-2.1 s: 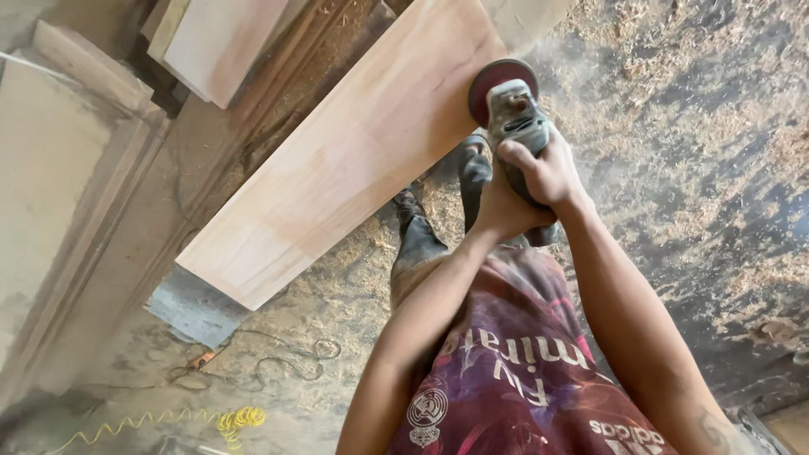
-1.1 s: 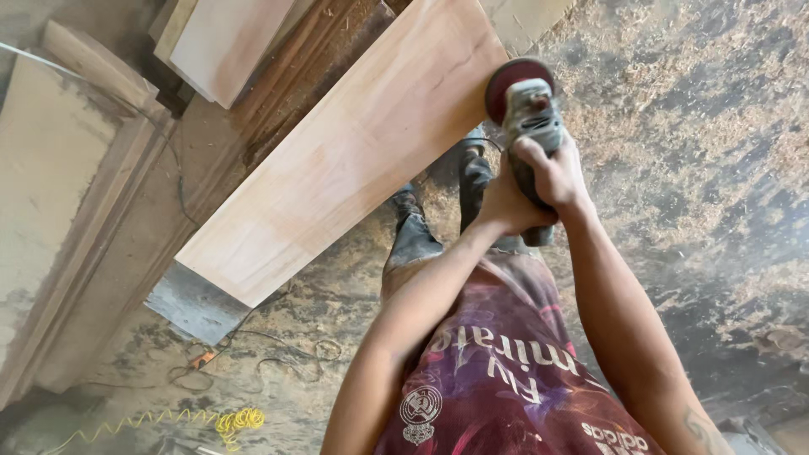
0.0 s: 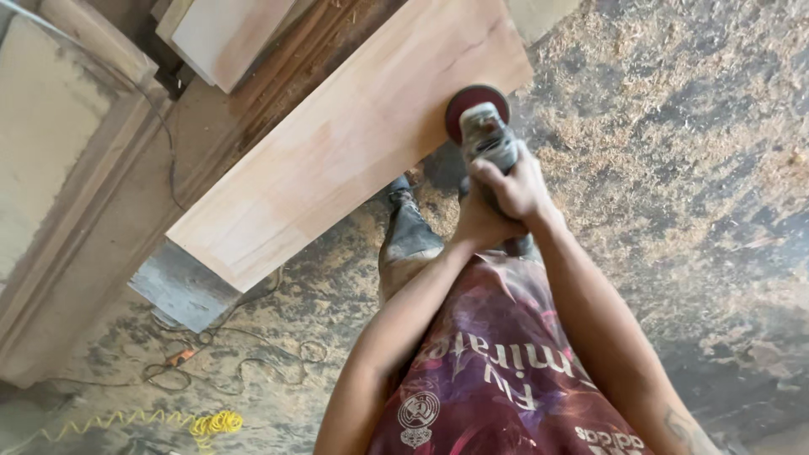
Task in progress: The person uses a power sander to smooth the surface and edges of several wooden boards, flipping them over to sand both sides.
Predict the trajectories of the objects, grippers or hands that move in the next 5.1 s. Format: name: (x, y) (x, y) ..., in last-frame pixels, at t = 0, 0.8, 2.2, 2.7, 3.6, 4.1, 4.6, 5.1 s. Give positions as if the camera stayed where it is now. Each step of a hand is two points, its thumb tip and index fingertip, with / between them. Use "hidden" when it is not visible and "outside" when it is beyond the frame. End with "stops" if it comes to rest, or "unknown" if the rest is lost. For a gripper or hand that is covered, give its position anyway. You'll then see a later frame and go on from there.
grey disc sander with red pad: (489, 145) (368, 212) (414, 190) (299, 280) (366, 227) (257, 295) (293, 274) (298, 262)
left hand: (531, 226)/(495, 158) (407, 274)/(370, 220) (444, 270)/(409, 203) (345, 331)/(313, 282) (385, 301)/(360, 238) (308, 340)/(276, 301) (338, 325)/(310, 279) (338, 321)/(308, 268)
right hand: (479, 165)/(490, 141) (352, 234)/(367, 211) (404, 214)/(407, 199) (290, 302)/(309, 271) (357, 241)/(359, 227) (253, 318)/(272, 286) (280, 300)/(298, 266) (288, 282)/(296, 263)

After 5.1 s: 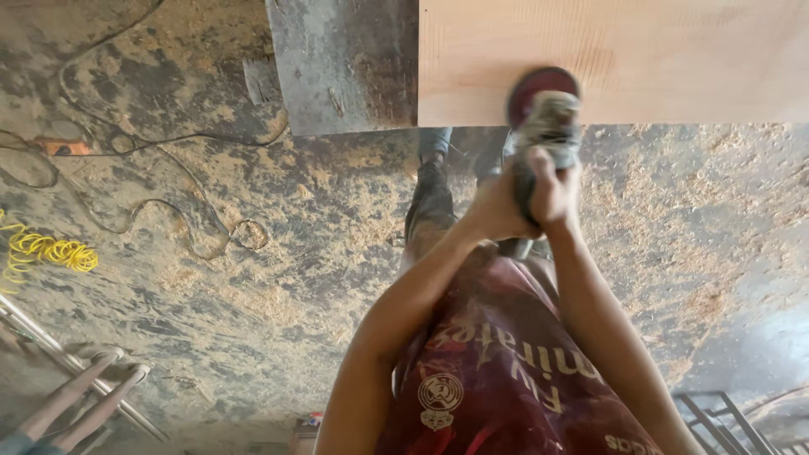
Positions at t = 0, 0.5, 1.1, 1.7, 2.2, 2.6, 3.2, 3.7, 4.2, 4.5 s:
grey disc sander with red pad: (546, 139) (493, 128) (667, 132) (774, 137) (515, 105) (485, 102) (642, 106) (780, 105) (674, 80) (523, 76)
left hand: (540, 231)/(525, 152) (539, 220)/(509, 149) (674, 227)/(638, 148) (721, 230)/(710, 149) (551, 196)/(508, 125) (537, 192)/(487, 118) (652, 208)/(602, 131) (772, 205)/(728, 125) (653, 187)/(619, 105) (558, 172)/(512, 101)
right hand: (534, 154)/(532, 139) (479, 152)/(498, 127) (664, 144)/(662, 129) (777, 142)/(754, 133) (504, 129)/(507, 104) (474, 125)/(485, 99) (632, 122)/(627, 114) (781, 118)/(769, 103) (665, 98)/(658, 86) (523, 92)/(516, 69)

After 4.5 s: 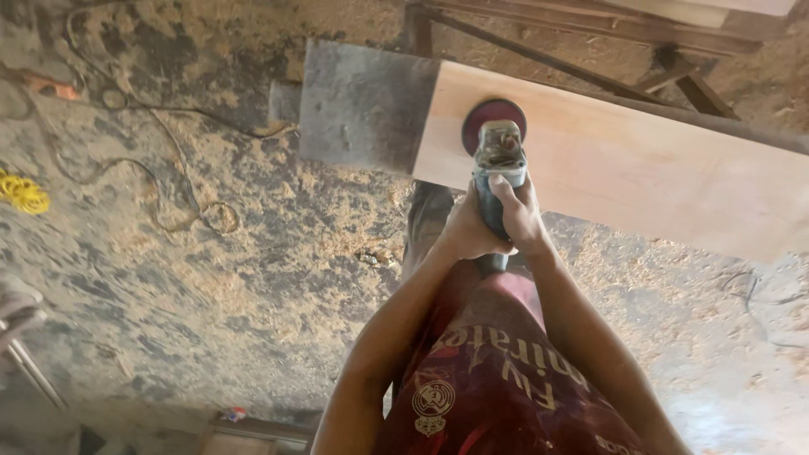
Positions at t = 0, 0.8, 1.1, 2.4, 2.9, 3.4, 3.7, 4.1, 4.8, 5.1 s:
grey disc sander with red pad: (499, 162) (574, 190) (635, 209) (478, 136) (574, 157) (700, 187) (765, 202) (751, 177) (476, 103) (539, 132)
left hand: (510, 246)/(488, 177) (568, 275)/(552, 198) (616, 290)/(601, 217) (498, 223)/(466, 148) (578, 245)/(554, 172) (685, 274)/(665, 200) (733, 286)/(714, 209) (695, 257)/(693, 181) (499, 193)/(468, 120) (561, 223)/(532, 144)
right hand: (495, 177)/(495, 155) (568, 199)/(574, 186) (634, 217)/(630, 203) (469, 147)/(476, 130) (568, 164)/(569, 155) (699, 194)/(691, 180) (767, 210)/(753, 196) (750, 185)/(737, 173) (465, 111)/(481, 101) (530, 140)/(539, 133)

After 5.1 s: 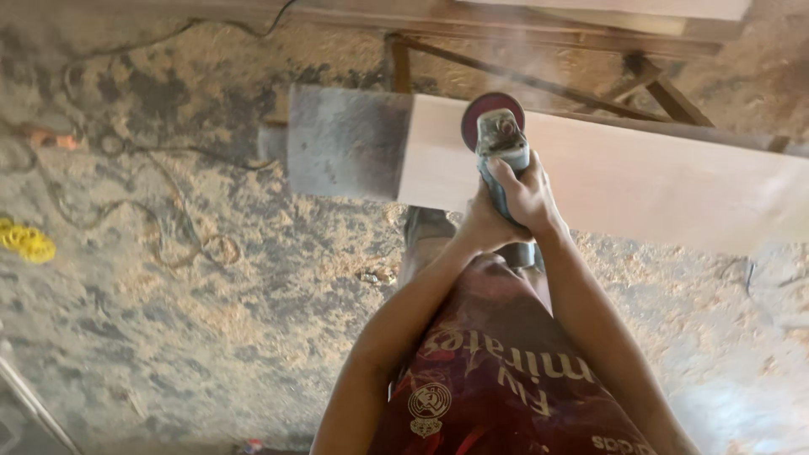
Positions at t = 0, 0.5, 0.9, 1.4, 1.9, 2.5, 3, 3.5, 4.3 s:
grey disc sander with red pad: (503, 152) (680, 180) (800, 210) (634, 179) (451, 170) (462, 187) (572, 222) (683, 254) (655, 207)
left hand: (534, 234)/(499, 163) (671, 265)/(649, 195) (773, 281)/(752, 213) (626, 260)/(609, 188) (486, 248)/(453, 187) (498, 267)/(477, 212) (583, 296)/(562, 229) (635, 316)/(636, 253) (663, 285)/(651, 226)
right hand: (494, 161)/(504, 152) (681, 188)/(672, 175) (806, 210)/(781, 205) (636, 191)/(635, 173) (442, 187)/(456, 169) (453, 207)/(470, 189) (567, 234)/(577, 218) (685, 260)/(675, 248) (653, 220)/(657, 208)

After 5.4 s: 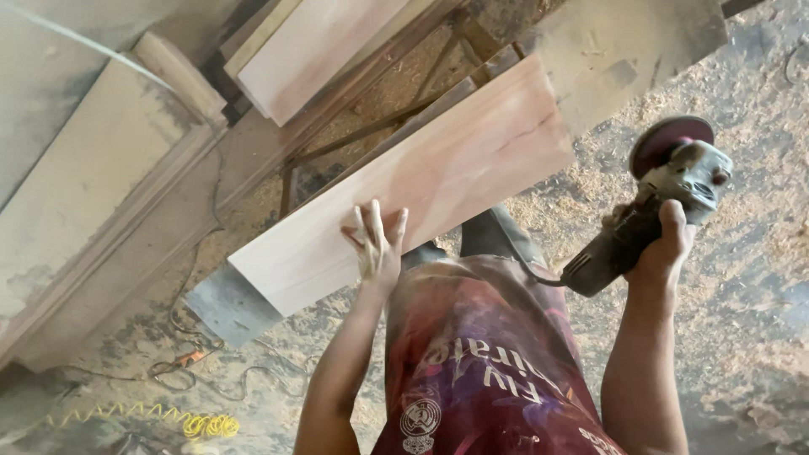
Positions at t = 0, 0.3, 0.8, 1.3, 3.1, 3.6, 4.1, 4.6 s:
grey disc sander with red pad: (664, 202) (635, 256) (633, 306) (625, 337) hidden hidden hidden (617, 280)
long pale wooden board: (411, 183) (408, 192) (375, 157) (375, 163) (350, 15) outside (334, 16) outside
left hand: (414, 245)/(405, 206) (382, 252)/(390, 216) (325, 204)/(311, 185) (312, 229)/(290, 221) (295, 0)/(282, 19) (299, 17)/(277, 1) (323, 109)/(298, 71) (351, 89)/(344, 69)
right hand: (671, 202)/(654, 184) (635, 269)/(619, 247) (644, 333)/(621, 295) (611, 346)/(609, 318) unknown

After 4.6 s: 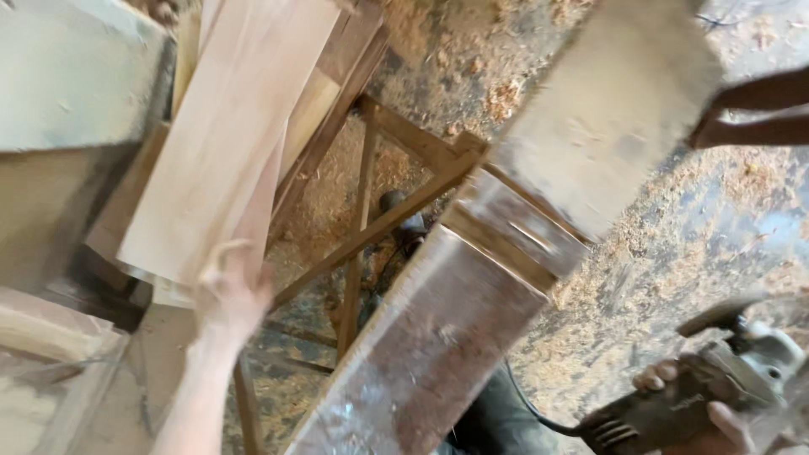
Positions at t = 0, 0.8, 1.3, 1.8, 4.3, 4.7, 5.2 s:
grey disc sander with red pad: (714, 385) (607, 329) (501, 227) (492, 205) hidden hidden hidden
left hand: (268, 267)/(249, 246) (601, 409)/(567, 371) (506, 270)/(487, 260) (491, 233)/(477, 227) unknown
right hand: (721, 400)/(686, 356) (617, 338)/(587, 324) (564, 281)/(552, 278) (586, 281)/(579, 269) (445, 269)/(447, 253) (458, 286)/(462, 268) (587, 310)/(604, 292)

